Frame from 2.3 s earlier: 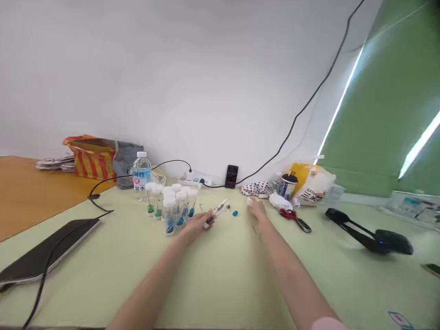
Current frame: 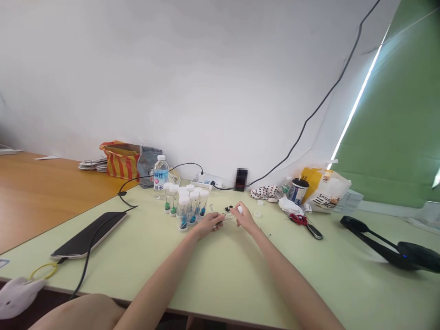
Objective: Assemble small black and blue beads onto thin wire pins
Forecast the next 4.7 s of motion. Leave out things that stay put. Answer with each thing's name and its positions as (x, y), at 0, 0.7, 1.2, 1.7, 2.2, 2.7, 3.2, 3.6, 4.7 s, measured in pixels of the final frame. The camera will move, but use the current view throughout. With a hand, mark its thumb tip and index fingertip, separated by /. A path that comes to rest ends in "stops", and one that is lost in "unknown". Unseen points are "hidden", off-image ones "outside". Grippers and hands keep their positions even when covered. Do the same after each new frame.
clear vial with white cap: (232, 214) (205, 194) stops
right hand: (231, 210)/(235, 211) (206, 191)/(206, 182) (226, 202)/(225, 196) (244, 208)/(246, 207) (221, 219)/(219, 207) (244, 206)/(243, 203) (250, 210)/(249, 207) (251, 211)/(250, 209) (228, 209)/(226, 208)

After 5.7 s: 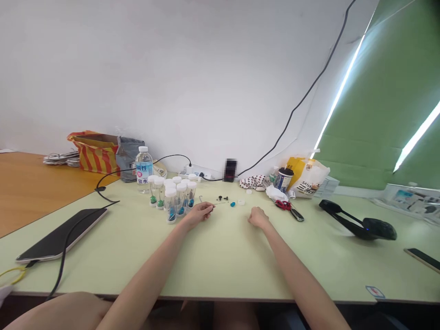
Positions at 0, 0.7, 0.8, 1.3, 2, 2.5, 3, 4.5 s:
thin wire pin: hidden (218, 209) (218, 210) (217, 210) (215, 205) (211, 202) stops
left hand: (213, 208)/(214, 208) (215, 215)/(214, 212) (216, 216)/(214, 212) (217, 218)/(215, 214) (215, 211)/(216, 211) (213, 206)/(210, 208) stops
right hand: (250, 221)/(250, 219) (224, 209)/(222, 211) (223, 209)/(220, 211) (222, 209)/(219, 213) (214, 204)/(216, 194) (233, 197)/(231, 197) (241, 202)/(239, 201) (242, 203)/(239, 202)

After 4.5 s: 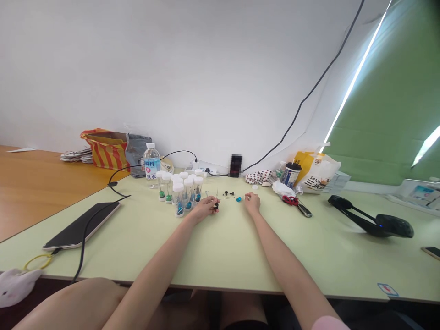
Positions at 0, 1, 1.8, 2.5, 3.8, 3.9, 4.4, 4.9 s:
thin wire pin: hidden hidden hidden hidden (247, 211) (247, 210) (245, 209) (237, 203)
right hand: (248, 198)/(245, 197) (226, 202)/(220, 195) (213, 211)/(208, 200) (230, 205)/(230, 206) (248, 213)/(247, 212) (250, 209)/(248, 210) (248, 214)/(247, 213) (241, 204)/(237, 203)

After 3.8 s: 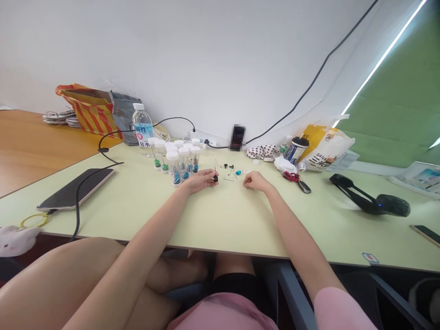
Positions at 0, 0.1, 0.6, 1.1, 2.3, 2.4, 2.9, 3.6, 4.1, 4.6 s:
thin wire pin: (245, 184) (245, 183) (243, 182) (235, 177) (231, 178) (231, 177) (229, 178) (226, 176) (222, 176) (220, 176)
right hand: (246, 186)/(245, 186) (248, 183)/(245, 183) (246, 187)/(245, 186) (239, 177)/(235, 176) (237, 179)/(233, 179) (237, 179)/(232, 179) (236, 178)/(232, 179) (233, 176)/(228, 176) (226, 177)/(222, 177) (224, 177)/(220, 177)

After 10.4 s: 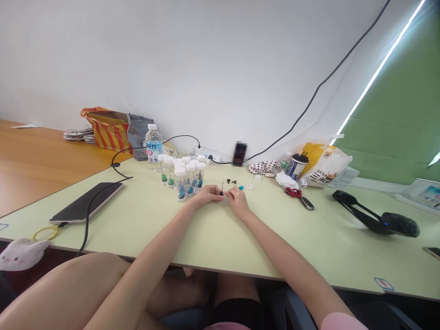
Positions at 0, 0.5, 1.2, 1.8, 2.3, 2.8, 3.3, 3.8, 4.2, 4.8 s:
small black bead: (234, 182) (234, 182) (234, 182) (234, 182) (234, 182) (234, 182) (234, 182) (234, 180) (230, 185) (228, 194)
left hand: (224, 198)/(220, 194) (224, 198)/(221, 194) (223, 195)/(221, 192) (224, 195)/(223, 193) (224, 197)/(223, 193) (221, 191)/(221, 189) (220, 189)/(221, 188) (221, 189)/(220, 189) (222, 192)/(220, 190) (221, 194)/(220, 192)
right hand: (227, 192)/(225, 197) (227, 193)/(225, 195) (229, 193)/(225, 194) (228, 195)/(226, 195) (229, 195)/(228, 198) (234, 197)/(234, 198) (238, 188)/(237, 187) (235, 183)/(232, 182) (231, 188)/(230, 186) (229, 198)/(227, 195)

